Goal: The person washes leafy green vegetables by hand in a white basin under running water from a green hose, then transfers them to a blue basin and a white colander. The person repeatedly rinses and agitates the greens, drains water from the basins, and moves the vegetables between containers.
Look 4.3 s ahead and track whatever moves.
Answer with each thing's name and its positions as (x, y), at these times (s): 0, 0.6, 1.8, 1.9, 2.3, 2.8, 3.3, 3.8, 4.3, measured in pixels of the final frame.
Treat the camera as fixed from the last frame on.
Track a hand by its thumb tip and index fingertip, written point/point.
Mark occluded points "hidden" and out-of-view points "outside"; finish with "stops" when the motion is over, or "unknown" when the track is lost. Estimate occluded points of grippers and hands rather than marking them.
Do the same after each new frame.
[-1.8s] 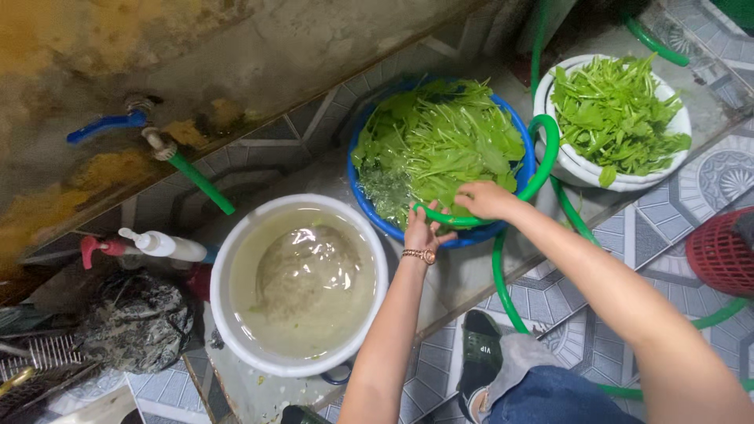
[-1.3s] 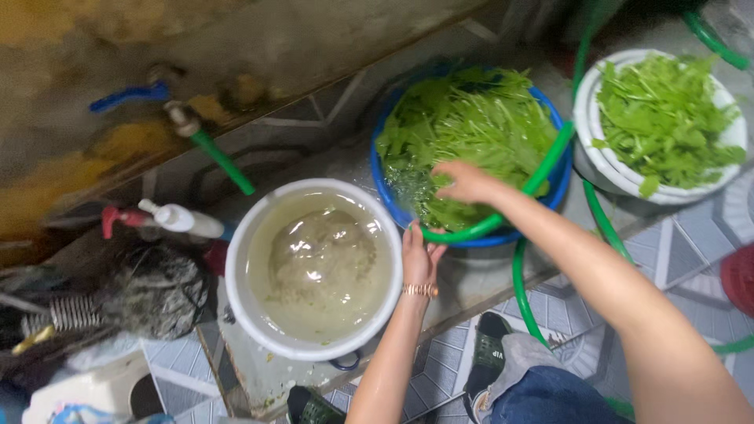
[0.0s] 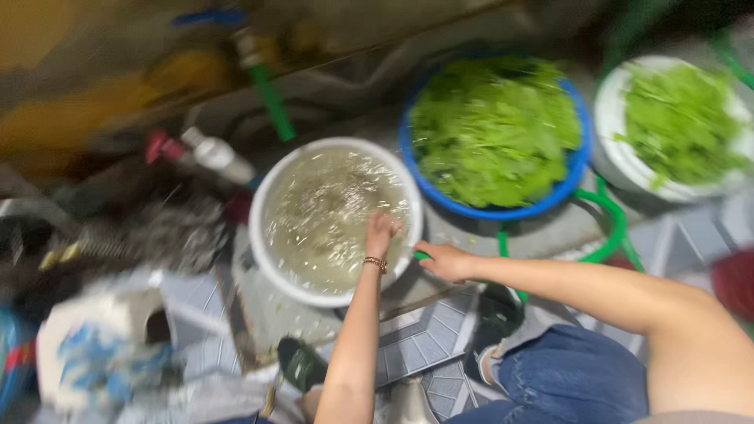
long green hose: (610, 210) outside outside outside outside (664, 192) stops
white plastic basin: (336, 221) (336, 221) (336, 221) (336, 221) (336, 221) (336, 221) (336, 221) (336, 221) (352, 211)
small green leaf scrap: hidden hidden (696, 173) (686, 175) (575, 209) (569, 217) (586, 209) (700, 104) hidden
left hand: (388, 220)/(379, 208) (475, 246)/(479, 240) (697, 175)/(697, 177) (677, 174)/(675, 178) (571, 209)/(569, 211) (561, 217)/(561, 220) (572, 211)/(573, 209) (408, 267)/(413, 279) (348, 284)/(336, 288)
right hand: (423, 263)/(415, 250) (716, 166)/(708, 160) (688, 223)/(686, 213) (692, 218)/(694, 206) outside (741, 199)/outside (607, 208)/(605, 194) (681, 102)/(688, 102) (382, 253)/(381, 252)

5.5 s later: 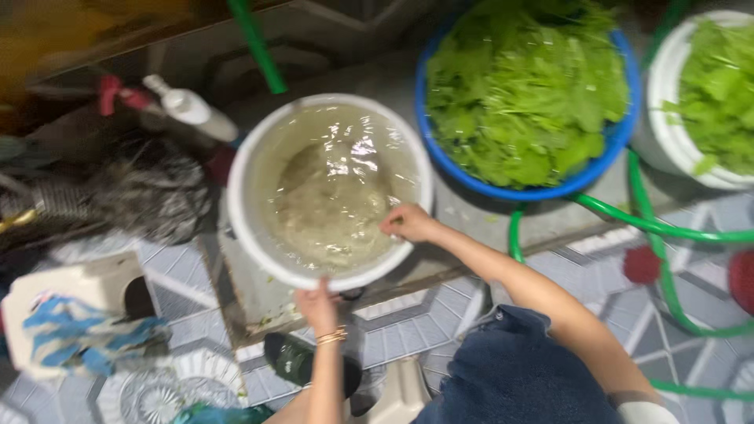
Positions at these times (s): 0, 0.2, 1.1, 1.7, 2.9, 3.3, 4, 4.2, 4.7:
white plastic basin: (331, 192) (331, 197) (372, 190) (346, 199) (411, 137) (421, 128) (419, 148) (422, 139) (397, 152)
left hand: (323, 277)/(319, 280) (297, 277)/(291, 279) (318, 224)/(306, 231) (305, 203)/(293, 213) (360, 157)/(346, 150) (354, 174)/(341, 172) (345, 193)/(331, 196) (351, 188)/(336, 189) (321, 204)/(307, 202)
right hand: (388, 234)/(384, 232) (408, 218)/(403, 219) (479, 214)/(470, 198) (464, 222)/(458, 216) outside outside (468, 125)/(458, 127) (472, 115)/(463, 119) (397, 97)/(382, 92)

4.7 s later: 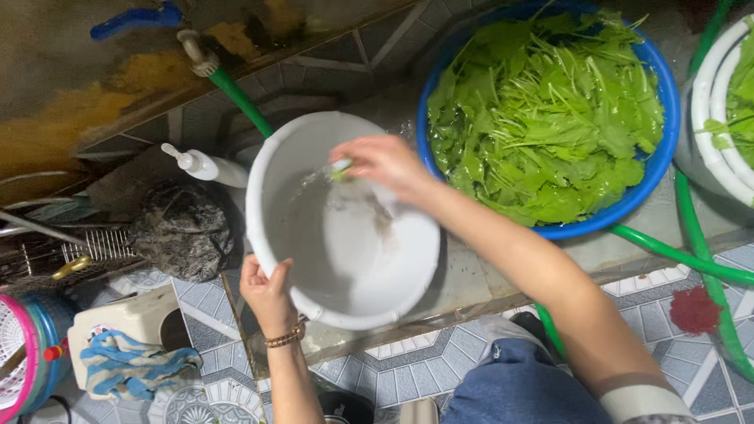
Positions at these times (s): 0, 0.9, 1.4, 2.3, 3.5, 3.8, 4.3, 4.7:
white plastic basin: (343, 219) (352, 215) (360, 216) (327, 190) (325, 184) (320, 193) (308, 194) (308, 194)
blue plastic basin: (548, 118) (548, 118) (548, 118) (548, 118) (535, 135) (530, 151) (520, 165) (520, 165)
left hand: (287, 261)/(273, 260) (306, 252)/(291, 255) (310, 253)/(297, 252) (352, 280)/(344, 292) (274, 246)/(269, 252) (267, 244)/(249, 251) (421, 139)/(417, 112) (510, 137)/(485, 101)
right hand: (347, 164)/(335, 158) (472, 162)/(459, 164) (350, 147)/(340, 136) (465, 190)/(465, 187) (498, 246)/(491, 240) (493, 256)/(487, 251) (531, 216)/(532, 206) (541, 97)/(554, 67)

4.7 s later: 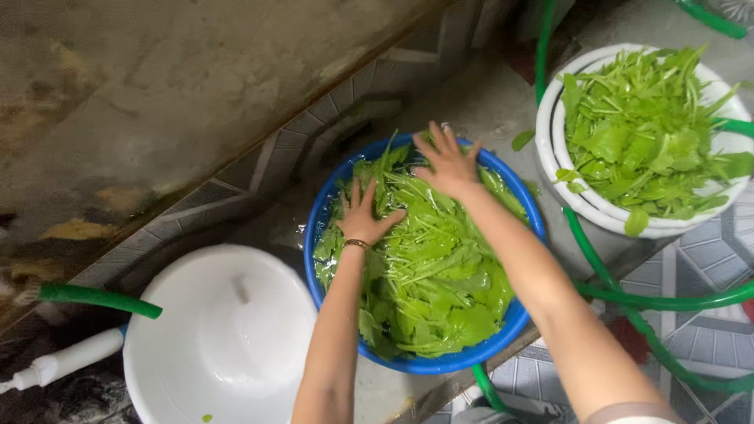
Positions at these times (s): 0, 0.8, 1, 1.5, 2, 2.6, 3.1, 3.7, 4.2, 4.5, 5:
bunch of leafy greens: hidden hidden hidden hidden hidden hidden hidden (410, 222) (435, 218) (426, 249) (415, 248)
left hand: (402, 215)/(372, 181) (381, 269)/(376, 253) (382, 277)/(378, 258) (372, 261)/(369, 247) (357, 170)/(354, 158) (343, 279)/(338, 262) (337, 299)/(330, 279) (403, 239)/(364, 226) (413, 256)/(400, 256) (414, 288)/(399, 236) (398, 291)/(389, 246)
right hand: (416, 172)/(419, 139) (493, 147)/(496, 134) (498, 150)/(501, 140) (494, 147)/(493, 142) (487, 179)/(490, 180) (432, 207)/(413, 194) (347, 110)/(348, 106) (427, 247)/(432, 195) (458, 263)/(462, 240) (450, 296)/(443, 238) (432, 279)/(426, 246)

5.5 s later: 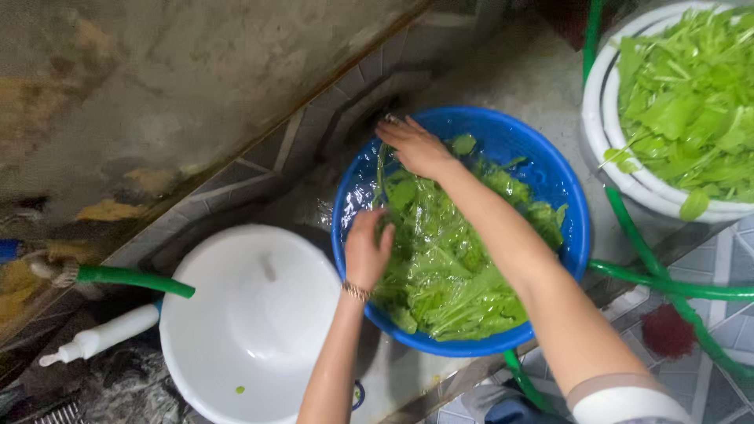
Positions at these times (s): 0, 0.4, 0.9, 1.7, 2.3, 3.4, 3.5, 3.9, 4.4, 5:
bunch of leafy greens: (442, 241) (430, 224) (438, 214) (441, 234) (446, 226) (519, 200) (502, 202) (266, 326) (275, 317) (263, 318)
bunch of leafy greens: hidden hidden hidden hidden hidden outside outside outside outside (444, 255)
left hand: (388, 228)/(383, 212) (411, 235)/(379, 205) (448, 243)/(426, 208) (434, 302)/(410, 240) (408, 257)/(386, 214) (475, 290)/(470, 255) (472, 279)/(461, 244) (301, 400)/(247, 368) (263, 333)/(243, 310) (431, 256)/(386, 223)
right hand: (396, 152)/(374, 129) (455, 210)/(449, 167) (463, 229)/(456, 198) (463, 295)/(456, 228) (500, 256)/(501, 204) (540, 302)/(569, 256) (518, 289)/(546, 239) (363, 389)/(354, 358) (337, 320)/(315, 295) (462, 280)/(492, 223)

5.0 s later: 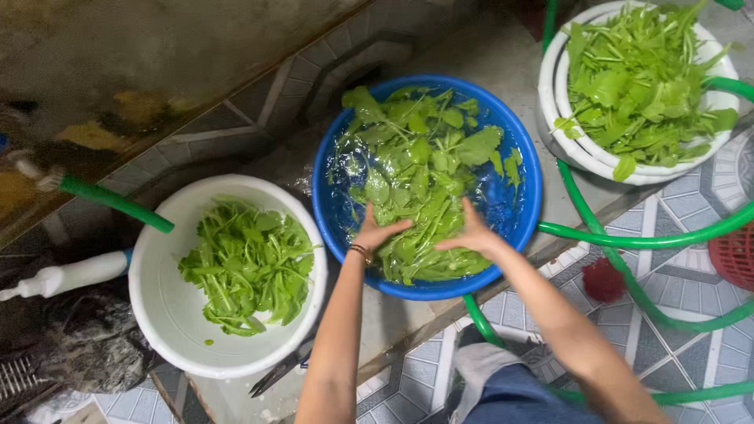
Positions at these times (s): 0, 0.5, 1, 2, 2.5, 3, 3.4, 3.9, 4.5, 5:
bunch of leafy greens: (421, 194) (430, 191) (413, 184) (438, 196) (449, 191) (436, 198) (435, 202) (427, 195) (375, 246) (97, 408)
left hand: (411, 224)/(369, 199) (374, 201)/(369, 191) (382, 215)/(360, 176) (418, 241)/(412, 237) (432, 222)/(424, 207) (425, 248)/(401, 219) (408, 228)/(395, 224) (426, 211)/(422, 201) (404, 209)/(406, 192) (235, 281)/(199, 264)
right hand: (439, 249)/(467, 199) (447, 194)/(446, 180) (414, 156)/(404, 129) (454, 199)/(463, 191) (448, 214)/(442, 201) (437, 194)/(438, 167) (438, 180)/(444, 156) (438, 216)/(440, 190) (409, 225)/(417, 188) (262, 304)/(263, 248)

